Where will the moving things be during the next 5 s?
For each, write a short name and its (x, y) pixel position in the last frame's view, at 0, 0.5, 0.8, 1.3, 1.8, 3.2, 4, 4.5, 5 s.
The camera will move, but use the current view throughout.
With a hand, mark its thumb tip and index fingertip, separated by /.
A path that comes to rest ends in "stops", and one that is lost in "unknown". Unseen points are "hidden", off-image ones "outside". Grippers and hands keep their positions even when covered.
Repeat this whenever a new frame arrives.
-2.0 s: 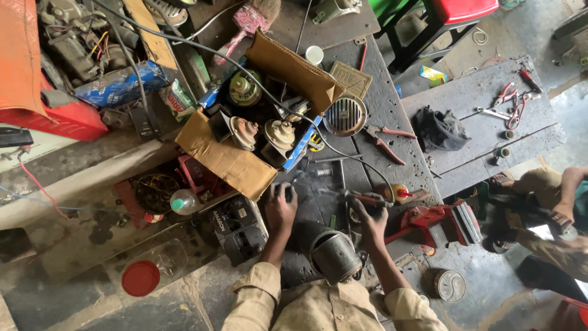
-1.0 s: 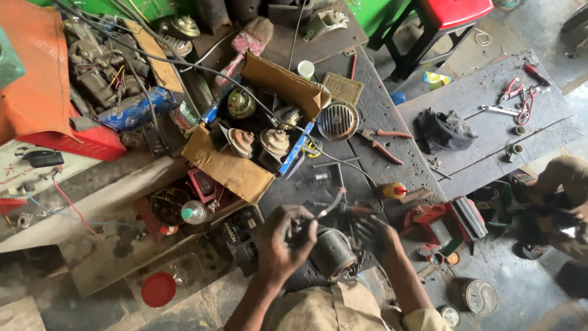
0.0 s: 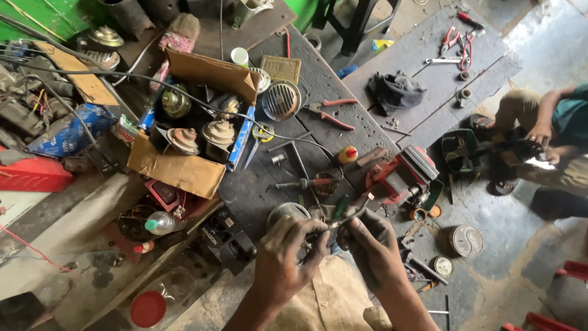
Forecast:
yellow squeeze bottle with red nozzle: (347, 154) (347, 154) (347, 154) (347, 154) (347, 154) (428, 205) (481, 210) (494, 212) (504, 216)
small dark motor part with wire lead: (323, 233) (333, 242) (338, 255) (367, 272) (350, 255) (373, 244) (395, 263) (391, 261) (388, 262)
left hand: (324, 235)/(320, 226) (341, 245)/(337, 231) (350, 258)/(344, 238) (362, 264)/(370, 259) (346, 243)/(354, 250) (382, 252)/(380, 245) (403, 274)/(400, 265) stops
right hand: (355, 223)/(346, 218) (362, 235)/(356, 235) (364, 246)/(358, 244) (379, 256)/(380, 245) (376, 215)/(379, 204) (424, 218)/(459, 198) (478, 235)/(498, 228) (490, 248)/(503, 236) (491, 252)/(508, 239)

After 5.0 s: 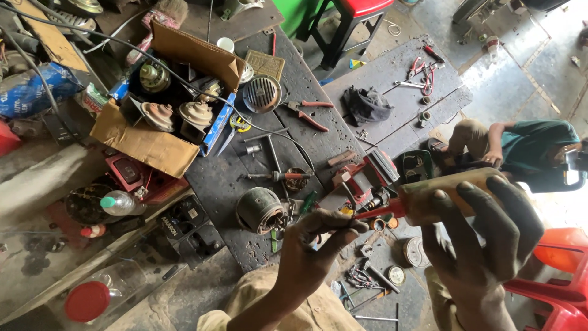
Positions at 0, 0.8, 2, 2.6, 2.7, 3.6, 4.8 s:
yellow squeeze bottle with red nozzle: (443, 198) (448, 202) (472, 233) (475, 238) (478, 240) (487, 251) (404, 205)
small dark motor part with wire lead: (344, 224) (337, 223) (340, 237) (344, 240) (346, 240) (355, 249) (327, 208)
left hand: (353, 233)/(352, 225) (351, 234)/(349, 223) (359, 245)/(355, 233) (364, 249)/(359, 237) (364, 249)/(360, 238) (373, 259)/(370, 248) (335, 215)/(336, 204)
right hand: (428, 212)/(441, 197) (434, 218)/(446, 200) (453, 241)/(463, 225) (456, 247)/(468, 231) (458, 250)/(472, 231) (471, 257)/(492, 240) (399, 217)/(407, 188)

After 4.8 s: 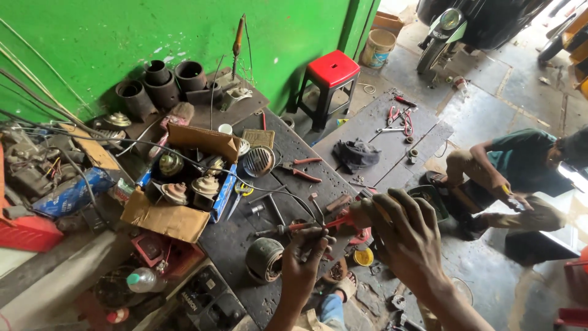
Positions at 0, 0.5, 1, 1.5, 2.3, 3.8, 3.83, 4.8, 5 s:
yellow squeeze bottle with red nozzle: (366, 214) (364, 218) (381, 215) (380, 232) (394, 250) (396, 234) (397, 234) (397, 232) (398, 229)
small dark motor part with wire lead: (317, 236) (317, 240) (330, 241) (337, 244) (332, 245) (312, 247) stops
left hand: (325, 241)/(325, 232) (325, 243)/(326, 235) (325, 238)/(336, 235) (334, 243)/(344, 241) (341, 251)/(339, 245) (333, 254)/(328, 243) (334, 254)/(328, 242) (336, 251)/(330, 239) (336, 248)/(330, 236)
right hand: (374, 230)/(367, 201) (371, 234)/(370, 205) (381, 229)/(387, 200) (385, 255)/(373, 218) (405, 269)/(384, 231) (401, 245)/(406, 225) (401, 245)/(406, 225) (401, 241)/(408, 222) (400, 240)/(407, 220)

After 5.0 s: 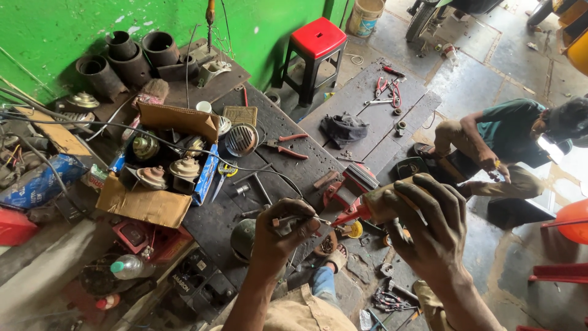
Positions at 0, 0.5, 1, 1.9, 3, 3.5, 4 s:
yellow squeeze bottle with red nozzle: (382, 204) (380, 204) (379, 205) (362, 165) (311, 167) stops
small dark motor part with wire lead: (294, 222) (289, 222) (287, 222) (279, 219) (244, 210) (234, 213) (228, 208)
left hand: (318, 227)/(311, 215) (312, 225)/(305, 214) (309, 224)/(303, 215) (288, 220)/(286, 210) (240, 208)/(243, 203) (229, 212)/(233, 207) (223, 207)/(228, 203)
right hand: (385, 215)/(392, 195) (383, 215)/(389, 194) (382, 215)/(388, 195) (353, 181)/(363, 155) (275, 253)/(279, 225) (278, 249)/(273, 230) (279, 225)/(283, 221)

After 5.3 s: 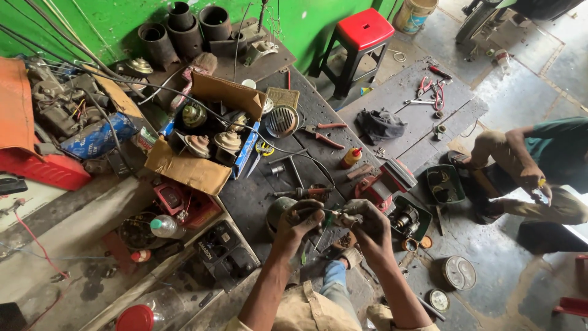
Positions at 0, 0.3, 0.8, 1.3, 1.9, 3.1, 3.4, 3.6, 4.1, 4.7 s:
small dark motor part with wire lead: (322, 217) (330, 227) (320, 233) (307, 239) (298, 247) (304, 250) (338, 275) (342, 289) (354, 310) (343, 275)
left hand: (320, 216)/(321, 208) (338, 238)/(335, 221) (329, 240)/(325, 241) (308, 239)/(308, 235) (302, 255)/(301, 245) (316, 257)/(309, 230) (343, 292)/(344, 264) (347, 300)/(346, 279) (360, 315)/(359, 313) (354, 277)/(349, 273)
right hand: (346, 223)/(347, 212) (343, 218)/(346, 213) (340, 225)/(341, 218) (321, 253)/(323, 243) (310, 261)/(310, 252) (332, 240)/(326, 234) (353, 273)/(345, 269) (357, 290)/(351, 286) (375, 318)/(365, 315) (383, 286)/(372, 285)

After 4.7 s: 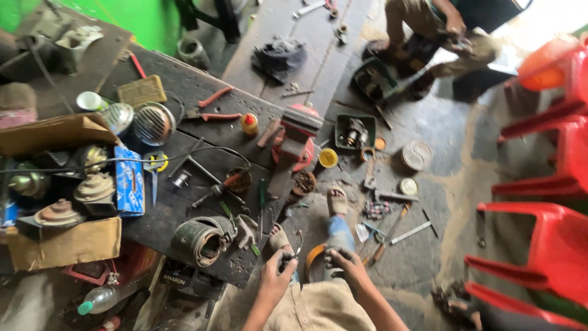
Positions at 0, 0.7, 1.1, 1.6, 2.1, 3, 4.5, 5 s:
small dark motor part with wire lead: (288, 258) (315, 199) (312, 188) (293, 244) (329, 261) (313, 210) (310, 240) (284, 259)
red-handled pliers: hidden hidden hidden hidden hidden (378, 203) (366, 201) (337, 220)
left hand: (298, 255)/(294, 251) (324, 190)/(321, 189) (321, 177)/(317, 178) (304, 232)/(287, 224) (333, 253)/(325, 253) (317, 201)/(316, 202) (317, 237)/(308, 228) (290, 255)/(284, 248)
right hand: (329, 246)/(321, 247) (384, 172)/(385, 177) (379, 165)/(378, 171) (343, 206)/(346, 212) (382, 222)/(384, 226) (365, 196)/(365, 199) (388, 219)/(377, 199) (355, 251)/(341, 239)

